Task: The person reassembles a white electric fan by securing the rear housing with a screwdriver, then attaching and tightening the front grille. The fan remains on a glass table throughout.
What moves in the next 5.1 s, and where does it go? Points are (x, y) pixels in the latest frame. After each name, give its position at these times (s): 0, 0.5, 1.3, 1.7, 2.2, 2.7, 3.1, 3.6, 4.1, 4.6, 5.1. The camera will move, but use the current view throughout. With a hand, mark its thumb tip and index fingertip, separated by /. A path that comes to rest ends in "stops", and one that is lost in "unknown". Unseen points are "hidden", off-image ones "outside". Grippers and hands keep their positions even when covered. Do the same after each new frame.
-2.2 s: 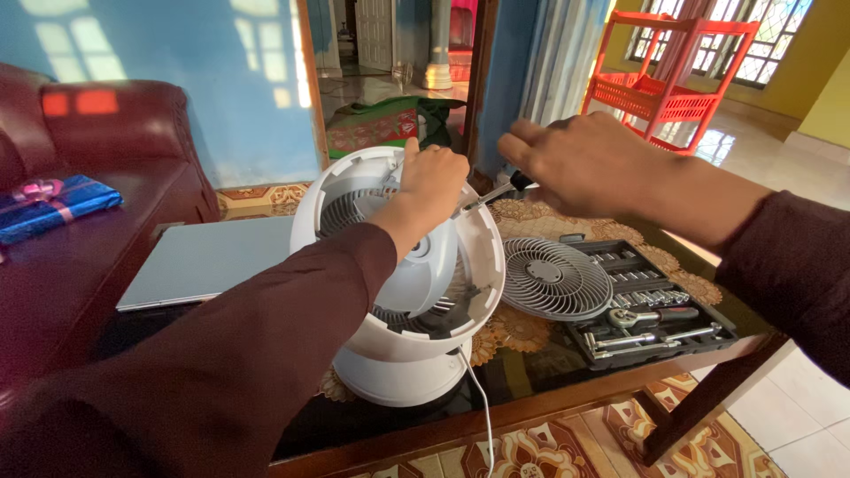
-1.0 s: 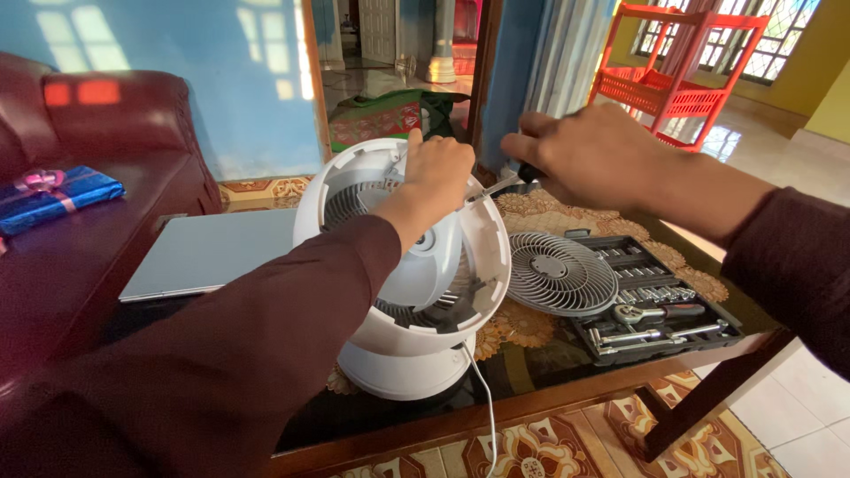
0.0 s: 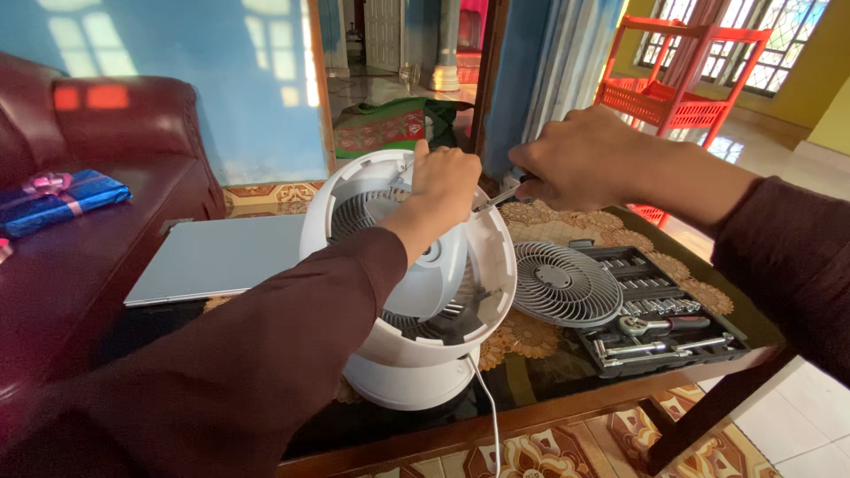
left hand: (458, 210)/(465, 187) (461, 185)/(469, 182) (460, 185)/(468, 184) (459, 189)/(460, 176) (414, 149)/(409, 179) (421, 155)/(385, 163) (423, 159)/(386, 164) (415, 156)/(381, 164) (413, 156)/(397, 169) stops
right hand: (522, 199)/(536, 167) (517, 195)/(544, 169) (526, 196)/(546, 193) (526, 204)/(557, 186) (551, 207)/(528, 167) (538, 189)/(529, 170) (533, 183)/(561, 194) (532, 207)/(515, 164) (529, 197)/(545, 182) (520, 181)/(542, 195) (520, 176)/(545, 199)

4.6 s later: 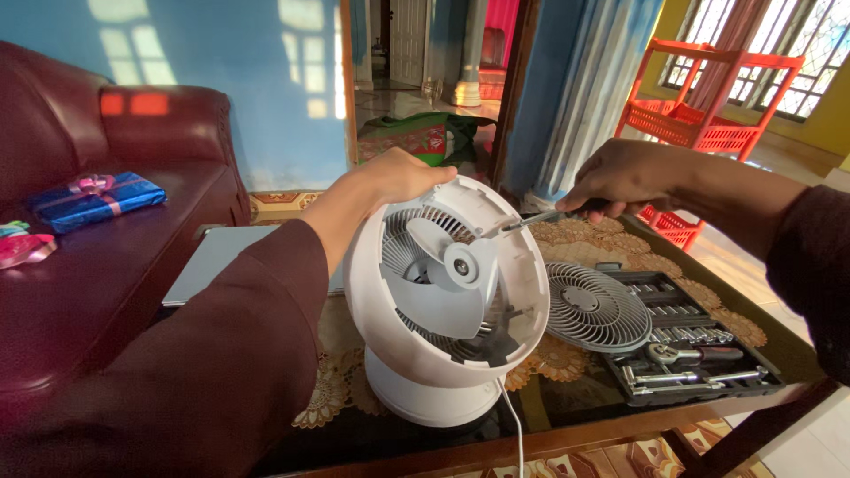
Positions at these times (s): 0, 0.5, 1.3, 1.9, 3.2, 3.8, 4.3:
black-handled screwdriver: (552, 214) (554, 214) (557, 221) (551, 217) (603, 313) (592, 314) (584, 311)
left hand: (455, 174)/(439, 187) (456, 179)/(437, 189) (453, 179)/(432, 187) (453, 177)/(434, 184) (498, 388)/(510, 370) (511, 399)/(520, 378) (509, 398)/(521, 373)
right hand: (560, 204)/(581, 218) (558, 199)/(583, 222) (574, 234)/(595, 217) (558, 219)/(577, 220) (617, 327)/(634, 307) (602, 327)/(621, 307) (595, 324)/(609, 289)

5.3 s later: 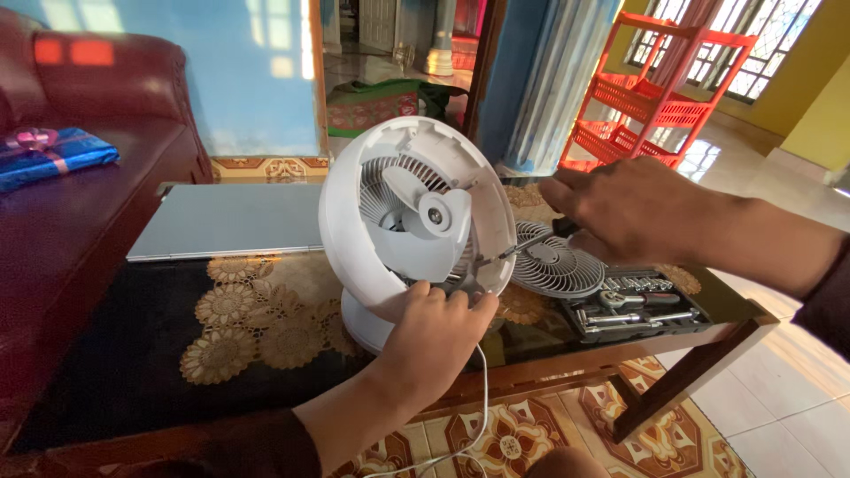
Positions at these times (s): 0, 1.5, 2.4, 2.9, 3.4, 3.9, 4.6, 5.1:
left hand: (465, 324)/(483, 298) (474, 316)/(479, 306) (472, 318)/(474, 311) (468, 320)/(475, 307) (476, 317)/(476, 309) (483, 316)/(482, 308) (469, 320)/(476, 309) (471, 319)/(477, 309)
right hand: (572, 244)/(566, 198) (568, 238)/(568, 211) (550, 255)/(578, 228) (557, 241)/(569, 235) (565, 252)/(571, 226) (537, 238)/(576, 250) (580, 234)/(543, 202) (549, 249)/(576, 222)

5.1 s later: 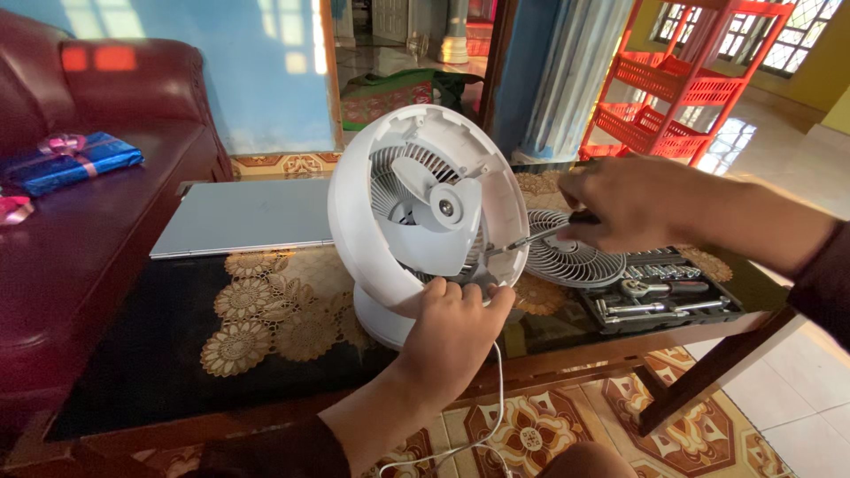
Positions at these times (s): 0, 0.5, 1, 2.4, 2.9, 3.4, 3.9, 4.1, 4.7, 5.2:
right hand: (563, 238)/(591, 210) (585, 232)/(568, 203) (572, 258)/(591, 215) (580, 251)/(535, 203) (567, 241)/(583, 241) (567, 250)/(583, 225) (586, 237)/(564, 208) (573, 236)/(579, 216) (557, 222)/(594, 247) (601, 227)/(555, 205)

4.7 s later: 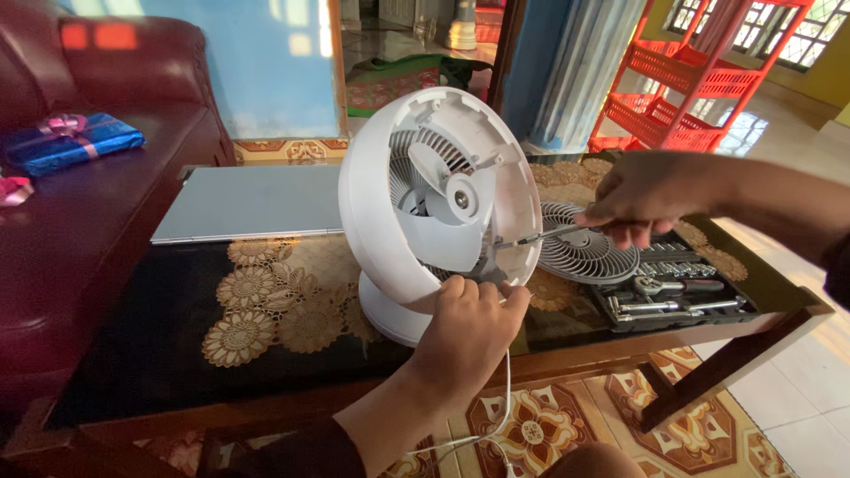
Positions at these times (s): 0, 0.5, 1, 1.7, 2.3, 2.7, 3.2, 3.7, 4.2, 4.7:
left hand: (491, 321)/(498, 304) (498, 309)/(500, 306) (501, 310)/(498, 305) (498, 314)/(499, 305) (500, 308)/(498, 303) (495, 309)/(497, 304) (503, 309)/(499, 305) (501, 307)/(505, 301) stops
right hand: (573, 219)/(611, 245) (621, 225)/(573, 200) (587, 242)/(587, 209) (568, 215)/(615, 243) (615, 214)/(589, 194) (587, 225)/(600, 207) (576, 218)/(608, 232) (572, 242)/(613, 234) (591, 250)/(583, 211) (572, 244)/(617, 235)

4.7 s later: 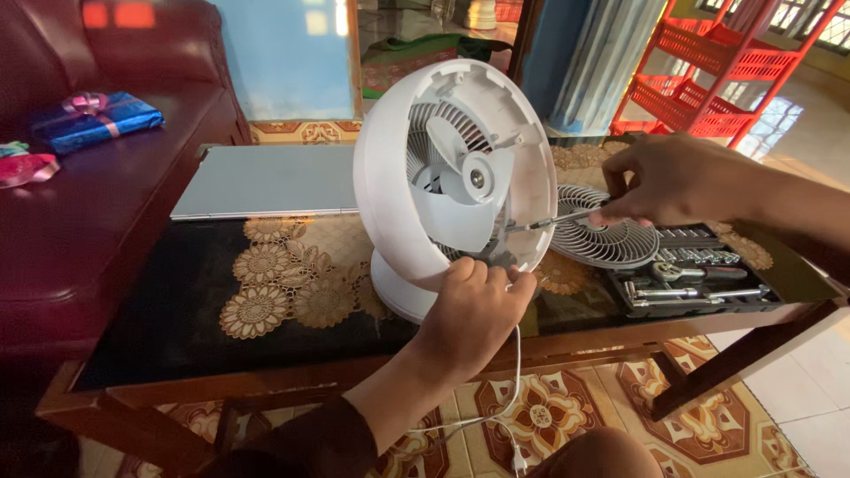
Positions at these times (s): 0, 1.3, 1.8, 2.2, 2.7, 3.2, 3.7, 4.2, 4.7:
white electric fan: (452, 193) (451, 195) (449, 146) (435, 162) (430, 168) (429, 171) (434, 175) stops
black-handled screwdriver: (584, 214) (593, 207) (586, 166) (567, 162) (566, 164) (580, 276) (562, 261) (556, 260) (551, 266)
left hand: (508, 288)/(510, 282) (399, 138)/(332, 141) (373, 176)/(352, 142) (377, 223)/(352, 183) (383, 241)/(345, 202) (392, 239)/(350, 204) (405, 240)/(357, 205) (405, 243)/(357, 207) (412, 244)/(359, 209)
right hand: (588, 223)/(636, 215) (554, 214)/(566, 227) (535, 195)/(539, 192) (523, 198)/(540, 188) (533, 187)/(548, 192) (590, 300)/(611, 263) (578, 281)/(583, 246) (569, 281)/(577, 248) (566, 281)/(589, 248)

